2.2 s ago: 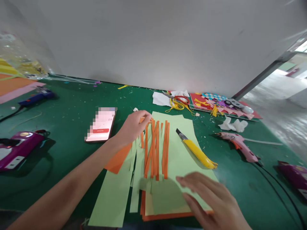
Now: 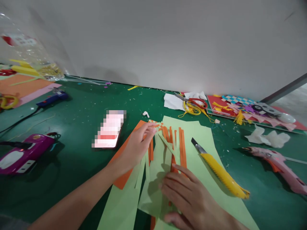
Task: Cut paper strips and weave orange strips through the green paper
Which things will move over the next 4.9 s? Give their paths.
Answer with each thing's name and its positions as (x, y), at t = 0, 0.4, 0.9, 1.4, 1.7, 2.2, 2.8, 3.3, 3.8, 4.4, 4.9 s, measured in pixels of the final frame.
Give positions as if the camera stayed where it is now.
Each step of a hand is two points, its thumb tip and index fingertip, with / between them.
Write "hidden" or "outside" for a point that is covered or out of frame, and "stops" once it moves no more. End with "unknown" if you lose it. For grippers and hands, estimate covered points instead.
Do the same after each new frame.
orange paper strip: (184, 157) (184, 157) (184, 157) (184, 157) (184, 157) (184, 157) (197, 167) (204, 161) (267, 154) (204, 159) (206, 169)
bunch of orange paper strips: (172, 160) (172, 159) (174, 172) (173, 170) (171, 165) (174, 167) (174, 169) (172, 171) stops
light green paper strips: (166, 144) (169, 145) (163, 145) (150, 147) (152, 148) (165, 165) (166, 173) (168, 178) (168, 175) stops
left hand: (156, 130)/(158, 127) (156, 133)/(158, 128) (169, 156)/(176, 149) (150, 124)/(154, 125) (145, 119)/(151, 119) (166, 148)/(169, 142) (175, 172)/(181, 160) (179, 163)/(181, 159) (185, 145)/(188, 140) (197, 154)/(196, 163) (185, 138)/(195, 152)
right hand: (164, 224)/(160, 191) outside/(157, 190) (182, 167)/(174, 160) (183, 165)/(176, 158) (171, 183)/(164, 164) (187, 165)/(180, 159) (187, 191)/(181, 153) (195, 169)/(183, 161) (224, 149)/(213, 148) (291, 224)/(231, 133) (205, 185)/(187, 165)

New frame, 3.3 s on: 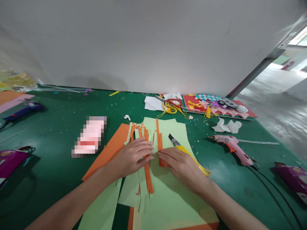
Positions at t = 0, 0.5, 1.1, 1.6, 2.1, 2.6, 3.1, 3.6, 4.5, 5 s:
orange paper strip: (162, 152) (185, 140) (152, 153) (154, 162) (155, 166) (168, 162) (169, 170) (165, 171) stops
left hand: (152, 158)/(155, 155) (159, 142)/(163, 138) (163, 148)/(164, 155) (155, 136)/(164, 147) (155, 136)/(163, 145) (164, 145)/(172, 151) (166, 148)/(173, 156) (165, 146)/(174, 147) (160, 140)/(168, 147) (161, 140)/(169, 145)
right hand: (167, 161)/(157, 156) (182, 141)/(177, 141) (204, 183)/(184, 128) (168, 172)/(155, 158) (163, 187)/(152, 186) (166, 153)/(167, 160) (165, 149)/(166, 159) (163, 154)/(168, 165) (171, 170)/(164, 171) (170, 167)/(166, 165)

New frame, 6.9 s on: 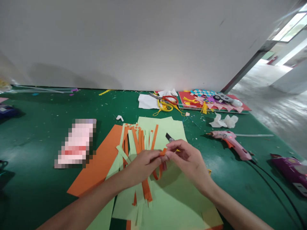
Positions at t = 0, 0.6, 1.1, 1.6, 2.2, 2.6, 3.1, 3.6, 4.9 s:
orange paper strip: (160, 175) (159, 179) (157, 176) (158, 188) (157, 183) (158, 177) stops
left hand: (164, 156)/(165, 169) (165, 160)/(165, 173) (165, 154)/(172, 168) (166, 159)/(173, 165) (166, 158)/(173, 166) (166, 159)/(172, 165) (166, 158)/(168, 169) (166, 159)/(167, 171) (165, 159)/(167, 172)
right hand: (167, 152)/(167, 149) (163, 156)/(167, 161) (168, 155)/(166, 159) (167, 157)/(164, 157) (167, 157)/(164, 156) (167, 157)/(163, 156) (165, 157)/(165, 157) (166, 157)/(168, 162) (166, 158)/(167, 161)

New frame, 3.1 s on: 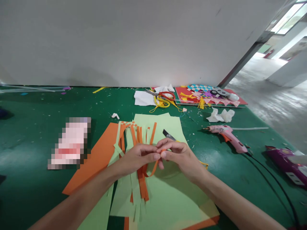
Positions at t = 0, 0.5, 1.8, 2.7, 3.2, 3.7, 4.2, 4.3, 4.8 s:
orange paper strip: (153, 172) (154, 171) (154, 172) (154, 172) (154, 171) (155, 168) (157, 160) (159, 158) (162, 154)
left hand: (162, 155)/(164, 166) (162, 156)/(164, 167) (161, 156)/(163, 169) (162, 155)/(164, 169) (164, 157)/(165, 169) (164, 158)/(167, 173) (165, 158)/(167, 174) stops
right hand: (161, 154)/(161, 153) (162, 154)/(164, 158) (162, 154)/(163, 158) (163, 155)/(164, 157) (162, 148)/(168, 156) (163, 149)/(168, 155) (164, 146)/(169, 152) (165, 145)/(170, 151) (170, 140)/(175, 147)

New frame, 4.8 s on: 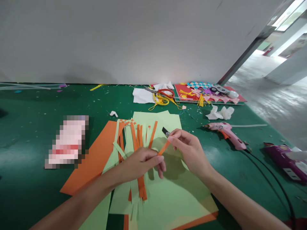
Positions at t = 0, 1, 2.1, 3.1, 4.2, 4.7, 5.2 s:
orange paper strip: (161, 152) (163, 150) (164, 149) (163, 150) (152, 165) stops
left hand: (165, 157)/(167, 174) (164, 156)/(166, 175) (163, 155)/(168, 173) (161, 154)/(171, 168) (161, 152)/(164, 164) (160, 149)/(163, 161) (160, 151)/(165, 161)
right hand: (170, 137)/(174, 145) (178, 130)/(182, 139) (180, 129)/(182, 136) (180, 129)/(183, 136) (161, 152)/(163, 153) (163, 150)/(157, 144) (163, 149)/(163, 154)

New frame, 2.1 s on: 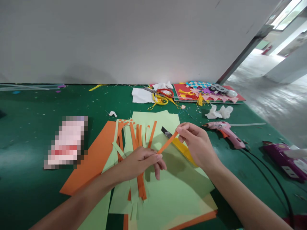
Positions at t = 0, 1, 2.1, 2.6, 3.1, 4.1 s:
orange paper strip: (163, 149) (162, 149) (152, 165) (152, 163) (151, 163) (147, 162)
left hand: (163, 154)/(167, 172) (160, 153)/(170, 167) (160, 152)/(164, 164) (159, 148)/(162, 161) (159, 150)/(164, 160) (159, 150)/(162, 162)
right hand: (178, 128)/(181, 136) (179, 128)/(181, 135) (160, 151)/(162, 152) (162, 149)/(156, 143) (162, 148)/(162, 154) (162, 149)/(156, 146)

